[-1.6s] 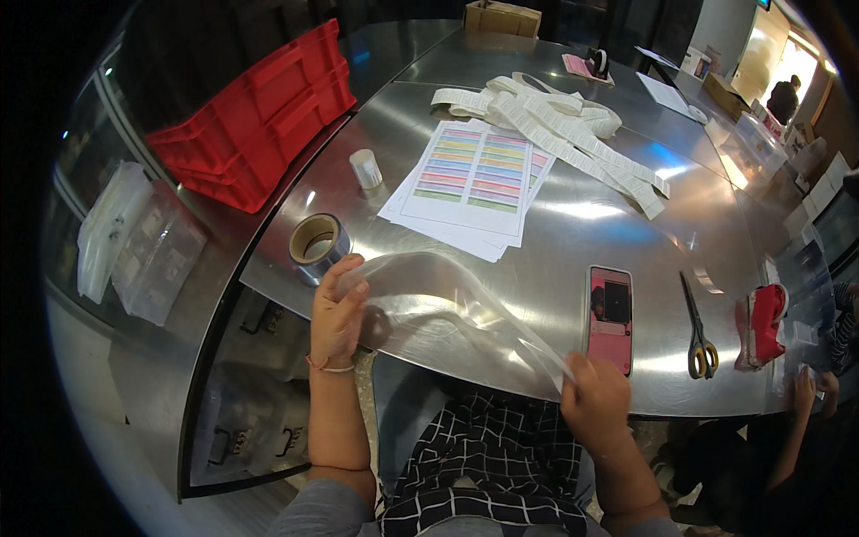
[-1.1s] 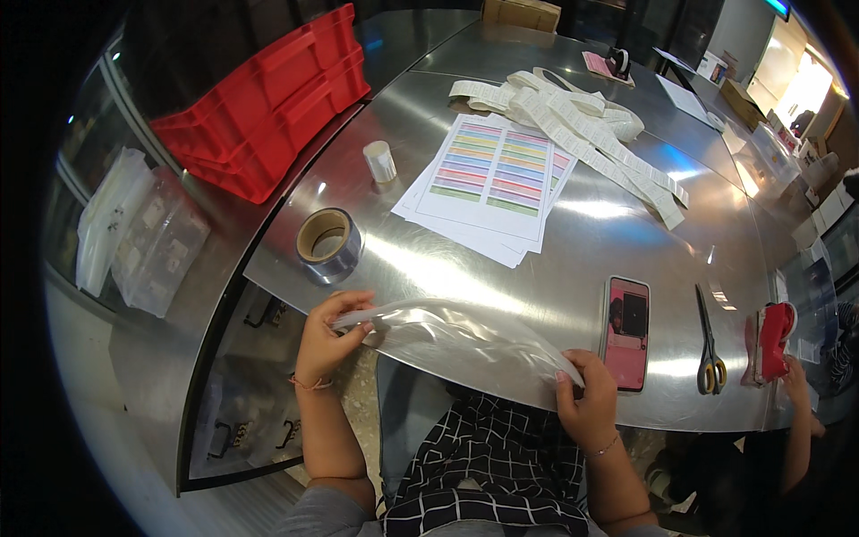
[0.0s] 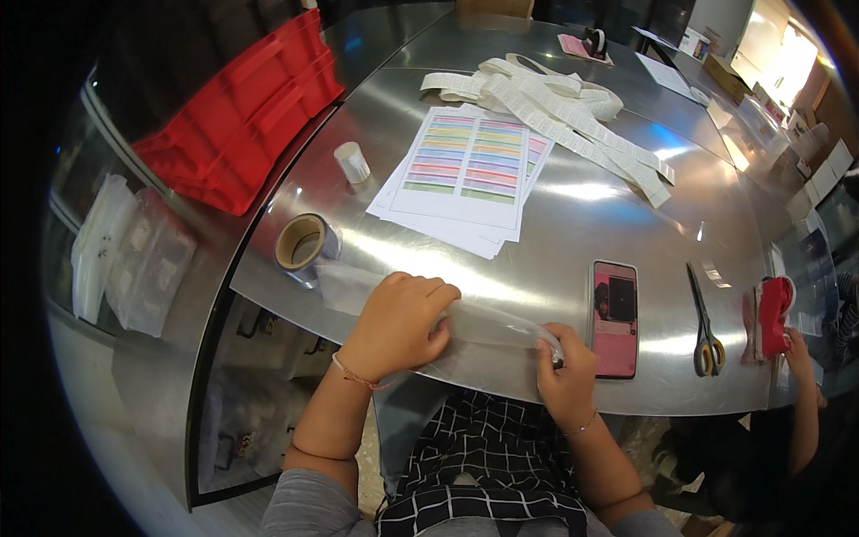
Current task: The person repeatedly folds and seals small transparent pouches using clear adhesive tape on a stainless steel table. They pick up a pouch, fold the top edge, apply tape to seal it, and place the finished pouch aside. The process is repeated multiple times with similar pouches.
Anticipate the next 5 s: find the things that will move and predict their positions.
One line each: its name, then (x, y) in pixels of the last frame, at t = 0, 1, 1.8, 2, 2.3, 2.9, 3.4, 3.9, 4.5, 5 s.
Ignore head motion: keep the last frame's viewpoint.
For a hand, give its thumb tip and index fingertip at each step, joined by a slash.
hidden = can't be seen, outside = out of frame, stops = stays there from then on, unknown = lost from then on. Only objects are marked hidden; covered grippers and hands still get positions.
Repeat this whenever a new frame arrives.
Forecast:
long clear plastic strip: (454, 318) (501, 292) (497, 265) (498, 273) (499, 275) (501, 275) (500, 273) (500, 275) (510, 296) (509, 295)
left hand: (443, 327)/(455, 294) (475, 296)/(489, 284) (489, 301)/(490, 274) (493, 376)/(471, 328) (497, 400)/(467, 342) (490, 401)/(501, 359) (493, 396)/(486, 334) (486, 410)/(472, 344) (468, 405)/(482, 372) (477, 391)/(486, 383)
right hand: (538, 342)/(539, 331) (537, 391)/(520, 368) (495, 359)/(493, 335) (500, 373)/(509, 336) (527, 388)/(547, 333) (529, 396)/(521, 359) (528, 380)/(533, 328) (524, 385)/(545, 337) (517, 417)/(515, 375) (517, 401)/(508, 384)

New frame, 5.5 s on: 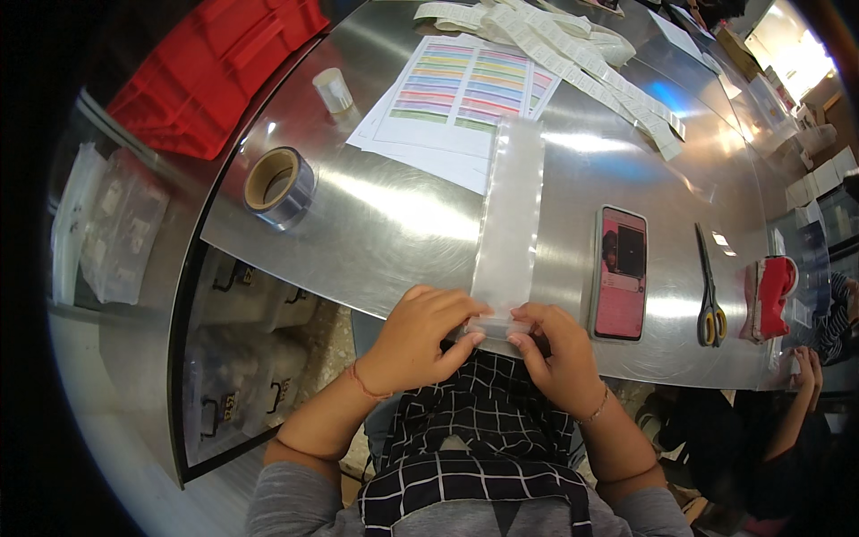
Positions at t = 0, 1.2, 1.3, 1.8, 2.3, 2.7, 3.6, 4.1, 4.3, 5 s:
left hand: (480, 337)/(483, 320) (482, 340)/(492, 318) (481, 341)/(493, 316) (477, 351)/(489, 327) (474, 350)/(484, 338) (479, 353)/(488, 337) (477, 358)/(483, 340) (475, 355)/(482, 345) (481, 356)/(486, 344) (486, 360)/(484, 340)
right hand: (512, 340)/(514, 318) (509, 335)/(506, 324) (509, 333)/(504, 323) (502, 334)/(497, 329) (491, 353)/(492, 334) (495, 352)/(498, 336) (498, 354)/(500, 341) (499, 358)/(497, 340) (499, 359)/(497, 340) (504, 357)/(500, 347)

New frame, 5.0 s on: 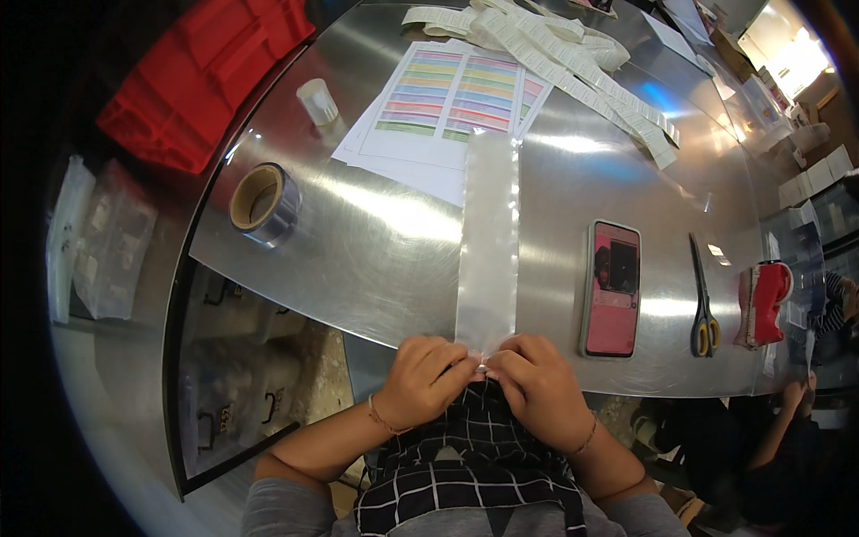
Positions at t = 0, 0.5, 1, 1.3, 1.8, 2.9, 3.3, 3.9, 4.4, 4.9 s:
long clear plastic strip: (489, 248) (487, 250) (488, 253) (487, 253) (487, 253) (509, 260) (508, 256) (527, 259) (535, 252) (532, 250)
left hand: (477, 378)/(474, 358) (482, 373)/(476, 355) (486, 375)/(481, 353) (483, 374)/(472, 354) (480, 367)/(465, 350) (488, 383)/(491, 367) (486, 384)/(494, 357) (510, 357)/(500, 341) (506, 361)/(505, 333) (499, 357)/(501, 336)
right hand: (495, 375)/(491, 365) (502, 375)/(489, 356) (506, 375)/(492, 350) (507, 370)/(497, 350) (504, 361)/(499, 344) (519, 382)/(519, 351) (526, 389)/(517, 358) (538, 361)/(535, 329) (523, 369)/(526, 337) (530, 359)/(532, 330)

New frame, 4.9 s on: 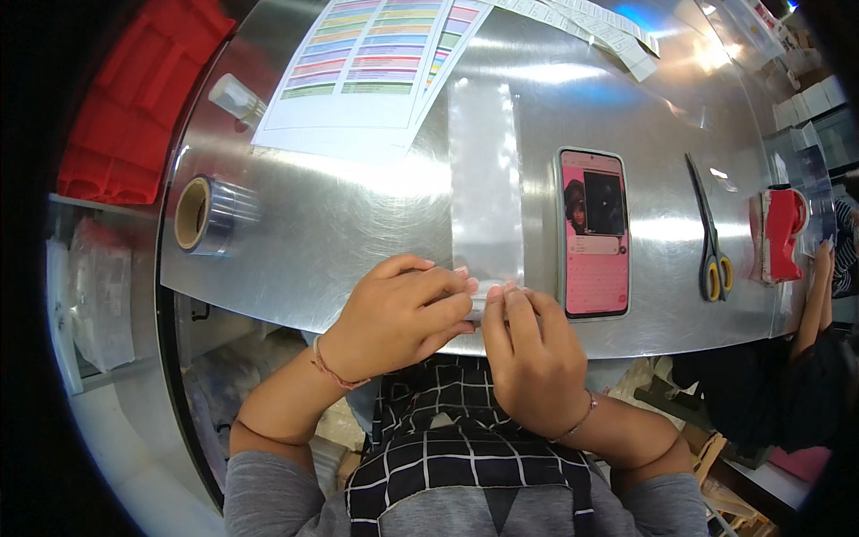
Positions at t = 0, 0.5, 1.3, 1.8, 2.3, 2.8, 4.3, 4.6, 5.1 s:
long clear plastic strip: (486, 197) (486, 194) (472, 213) (473, 211) (469, 205) (467, 203) (460, 174) (478, 223) (494, 202)
left hand: (466, 328)/(462, 305) (473, 321)/(465, 310) (465, 250)/(502, 244) (472, 249)/(507, 235) (468, 330)/(470, 304) (476, 320)/(469, 285) (462, 262)/(459, 232) (471, 332)/(464, 293) (465, 285)/(467, 253)
right hand: (501, 328)/(498, 294) (505, 333)/(497, 286) (489, 346)/(485, 308) (490, 348)/(480, 301) (499, 341)/(488, 297) (527, 320)/(508, 291) (505, 274)/(493, 244) (507, 330)/(493, 288) (503, 301)/(497, 270)

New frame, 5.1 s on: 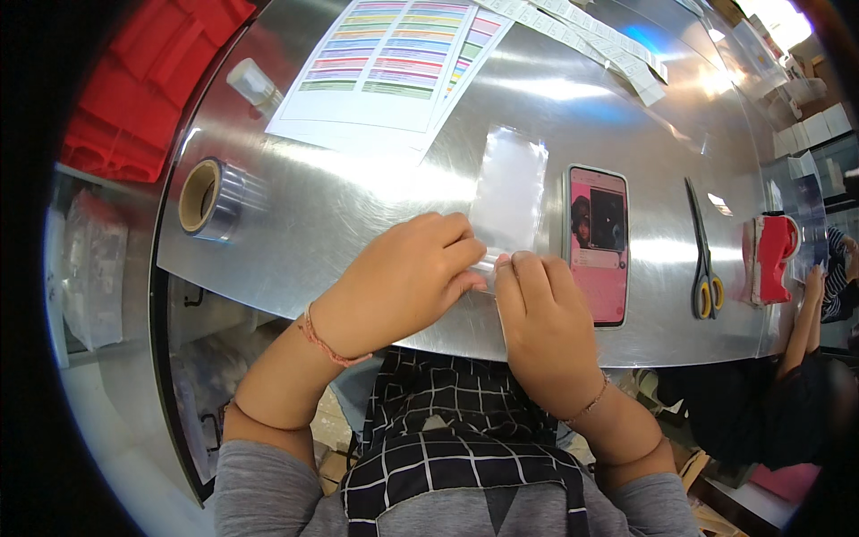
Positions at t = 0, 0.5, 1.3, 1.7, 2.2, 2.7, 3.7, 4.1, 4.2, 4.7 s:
long clear plastic strip: (505, 211) (504, 207) (444, 261) (447, 250) (452, 241) (447, 258) (443, 294) (442, 295) (441, 297) (433, 308)
left hand: (472, 289)/(475, 258) (466, 288)/(471, 246) (435, 337)/(428, 305) (434, 321)/(431, 287) (440, 307)/(441, 256) (430, 330)/(429, 267) (443, 322)/(412, 254) (443, 331)/(417, 258) (439, 341)/(418, 261) (430, 351)/(413, 263)
right hand: (507, 307)/(503, 277) (499, 291)/(500, 270) (461, 346)/(452, 290) (478, 322)/(468, 271) (478, 316)/(469, 266) (429, 345)/(432, 297) (463, 351)/(424, 306) (454, 359)/(427, 310) (449, 357)/(425, 313) (449, 348)/(434, 311)

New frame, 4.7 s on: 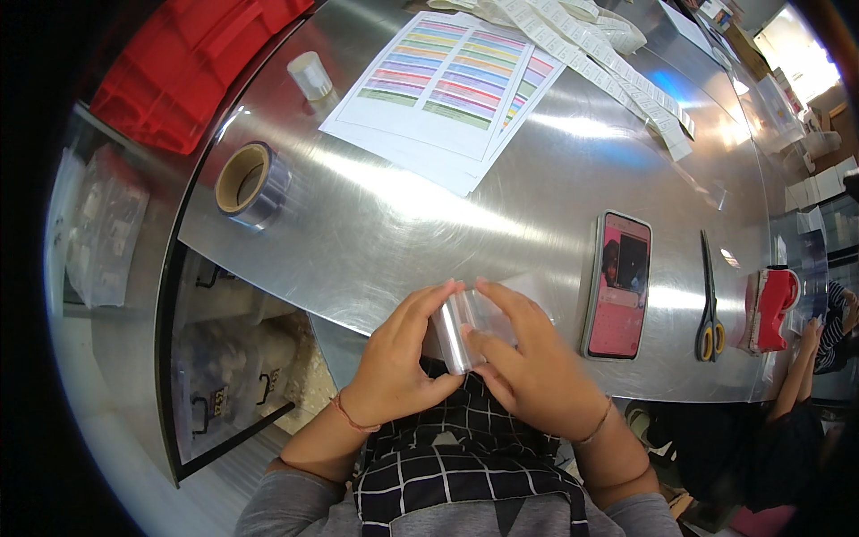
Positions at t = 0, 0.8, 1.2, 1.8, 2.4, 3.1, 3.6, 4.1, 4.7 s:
long clear plastic strip: (470, 326) (464, 339) (462, 339) (465, 332) (471, 315) (498, 342) (467, 280) (464, 277) (464, 273)
left hand: (458, 367)/(459, 282) (452, 373)/(454, 299) (457, 380)/(457, 297) (454, 372)/(442, 302) (475, 352)/(441, 328) (507, 404)/(480, 332) (467, 338)/(462, 293) (458, 344)/(456, 308) (458, 344)/(460, 303)
right hand: (479, 365)/(473, 329) (468, 381)/(463, 306) (471, 373)/(470, 316) (461, 381)/(480, 322) (455, 363)/(466, 312) (497, 384)/(508, 336) (477, 319)/(472, 299) (466, 333)/(461, 303) (467, 334)/(465, 299)

